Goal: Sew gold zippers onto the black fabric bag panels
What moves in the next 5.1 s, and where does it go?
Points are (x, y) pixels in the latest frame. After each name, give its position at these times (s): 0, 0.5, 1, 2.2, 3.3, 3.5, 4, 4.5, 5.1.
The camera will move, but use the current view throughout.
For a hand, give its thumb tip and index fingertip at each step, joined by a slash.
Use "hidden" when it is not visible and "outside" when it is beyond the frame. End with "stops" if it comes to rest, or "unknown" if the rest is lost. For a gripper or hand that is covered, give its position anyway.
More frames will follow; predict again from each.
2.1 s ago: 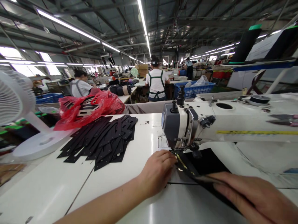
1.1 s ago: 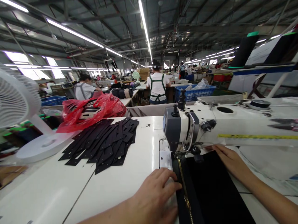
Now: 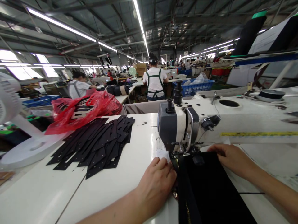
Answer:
black fabric panel with gold zipper: (210, 189) (207, 190) (204, 186) (207, 191) (208, 187) (210, 185) (205, 182) (207, 184) (204, 178)
left hand: (175, 177)/(173, 179) (174, 180)/(173, 180) (175, 176)/(180, 171) (171, 196)/(180, 172) outside/(190, 215) (186, 203)/(177, 198) (180, 205)/(184, 210) (185, 212)/(185, 186) (181, 197)/(180, 185)
right hand: (212, 154)/(207, 154) (207, 152)/(206, 154) (189, 173)/(177, 164) (190, 174)/(178, 168) outside/(193, 223) (190, 180)/(202, 203) (195, 207)/(189, 214) (198, 213)/(185, 196) (190, 191)/(180, 172)

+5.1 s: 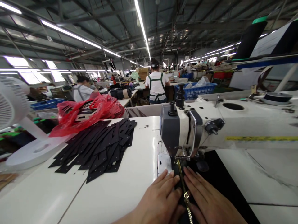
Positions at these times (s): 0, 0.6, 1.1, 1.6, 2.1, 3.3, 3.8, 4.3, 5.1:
black fabric panel with gold zipper: (210, 185) (205, 180) (204, 178) (207, 178) (205, 177) (206, 171) (205, 168) (203, 165) (200, 162)
left hand: (185, 206)/(184, 192) (176, 177)/(177, 181) (175, 172)/(177, 176) (180, 179)/(183, 177) (177, 180)/(182, 177) (182, 179)/(181, 181) (177, 180)/(179, 177) (177, 172)/(177, 177) (176, 167)/(173, 172)
right hand: (194, 199)/(184, 178) (187, 173)/(177, 162) (187, 168)/(178, 163) (187, 165)/(187, 162) unknown

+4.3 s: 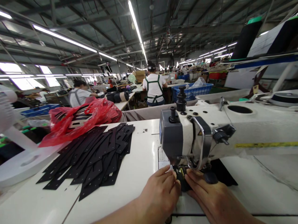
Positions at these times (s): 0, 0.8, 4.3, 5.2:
black fabric panel with gold zipper: (209, 174) (205, 169) (219, 211) (222, 206)
left hand: (181, 183)/(181, 189) (179, 176)/(177, 181) (178, 188)/(181, 183) (183, 184)/(184, 181)
right hand: (197, 185)/(181, 176) (194, 176)/(184, 176) (211, 175)/(205, 173) (195, 180)/(181, 174)

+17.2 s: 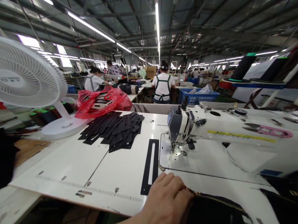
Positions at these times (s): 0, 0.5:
black fabric panel with gold zipper: (215, 211) (199, 196)
left hand: (192, 196)/(195, 195) (190, 167)/(191, 171)

